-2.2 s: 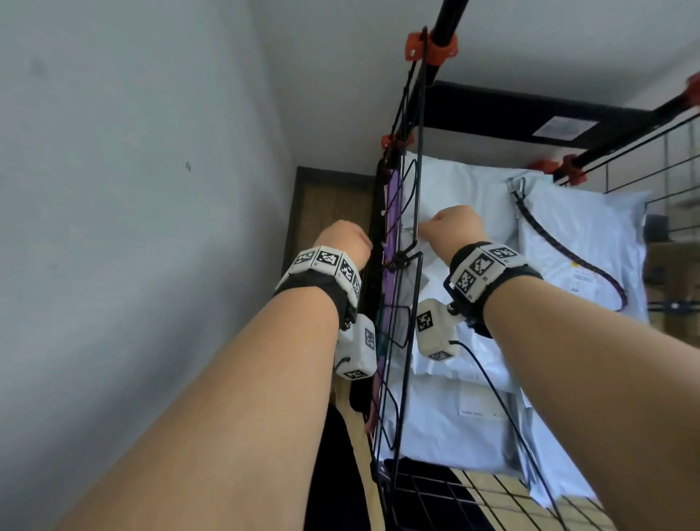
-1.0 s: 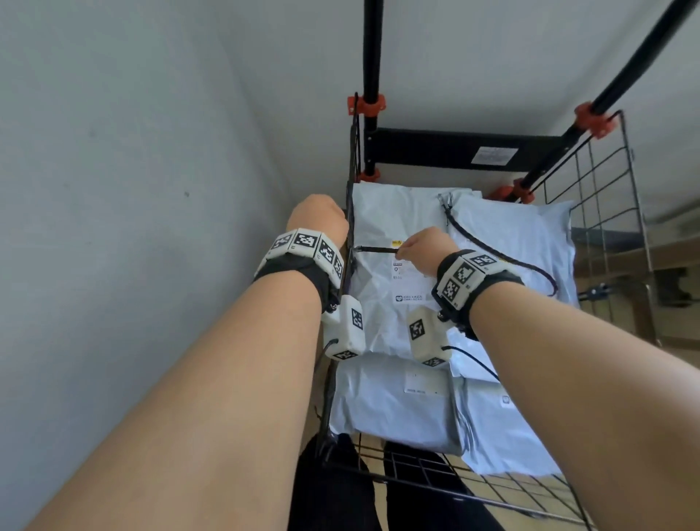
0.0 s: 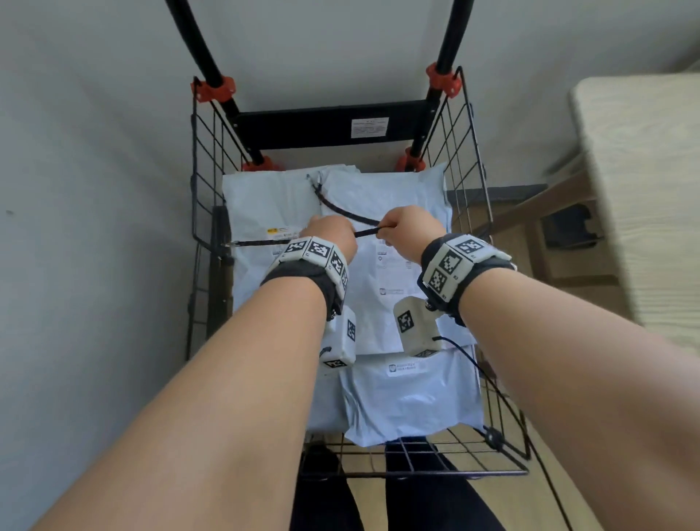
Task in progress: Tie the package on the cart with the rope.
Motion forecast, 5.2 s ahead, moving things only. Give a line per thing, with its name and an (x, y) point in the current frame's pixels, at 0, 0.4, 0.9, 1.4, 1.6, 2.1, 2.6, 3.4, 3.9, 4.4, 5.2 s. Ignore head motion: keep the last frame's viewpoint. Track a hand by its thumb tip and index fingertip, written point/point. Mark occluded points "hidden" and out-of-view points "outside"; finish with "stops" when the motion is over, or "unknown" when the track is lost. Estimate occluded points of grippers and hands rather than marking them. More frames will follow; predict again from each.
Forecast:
dark braided bungee rope with hooks: (367, 232) (410, 225) (434, 229) (447, 227) (445, 224) (446, 228) (448, 239) (445, 245) (447, 244) (450, 246) (453, 248)
left hand: (343, 235)/(351, 236) (372, 228)/(369, 237) (412, 227)/(418, 235) (432, 226)/(442, 228) (434, 230)/(444, 232) (440, 233)/(446, 234) (439, 235)/(446, 235) (437, 242)/(449, 242) (432, 250)/(447, 249) (436, 251)/(448, 252) (438, 255)/(450, 255)
right hand: (379, 231)/(376, 238) (441, 190)/(422, 184) (494, 188)/(488, 191) (468, 229)/(455, 224) (467, 235)/(448, 227) (466, 242)/(446, 233) (493, 249)/(506, 255) (514, 249)/(529, 285) (496, 232)/(491, 245) (507, 226)/(503, 241) (485, 259)/(480, 258)

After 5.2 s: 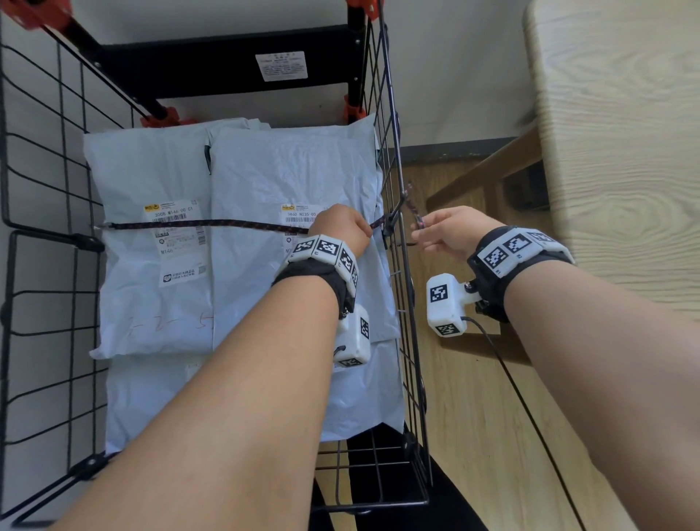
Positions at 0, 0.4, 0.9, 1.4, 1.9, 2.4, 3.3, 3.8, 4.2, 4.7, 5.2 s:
dark braided bungee rope with hooks: (377, 223) (379, 226) (379, 227) (378, 227) (379, 227) (380, 227) (384, 225) (370, 242) (369, 246) (370, 246) (364, 242)
left hand: (359, 232)/(375, 232) (365, 232)/(377, 233) (375, 238)/(375, 236) (376, 247)/(373, 236) (380, 241)/(372, 242) (376, 227)/(369, 245) (366, 226)/(363, 247) (358, 233)/(361, 252) (363, 237)/(363, 254) (368, 244)/(360, 260) (349, 242)/(350, 254)
right hand: (413, 237)/(410, 235) (428, 226)/(418, 226) (437, 222)/(427, 224) (417, 233)/(408, 235) (400, 245)/(401, 247) (392, 250)/(394, 251) (416, 197)/(412, 197) (382, 253)/(378, 262) (371, 288)/(376, 282) (339, 291)/(346, 289) (308, 329)/(302, 345)

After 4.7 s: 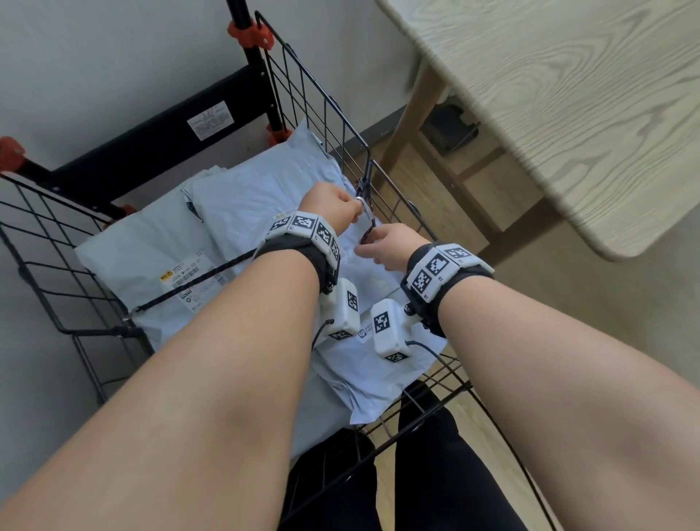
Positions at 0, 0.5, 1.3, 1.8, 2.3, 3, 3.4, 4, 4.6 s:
dark braided bungee rope with hooks: (362, 201) (355, 201) (326, 208) (317, 217) (322, 216) (311, 221) (297, 227) (290, 235) (298, 235)
left hand: (359, 201)/(360, 217) (343, 211)/(349, 218) (264, 248)/(269, 251) (177, 300)/(205, 287) (23, 360)/(61, 337) (113, 399)/(120, 382) (135, 388)/(140, 381) (145, 384)/(143, 391) (117, 412)/(126, 412)
right hand: (358, 248)/(361, 248) (350, 295)/(353, 305) (305, 330)/(306, 330) (262, 321)/(264, 324) (232, 296)/(240, 304) (189, 317)/(198, 320) (169, 337)/(172, 340) (172, 359)/(185, 363) (186, 351)/(180, 358)

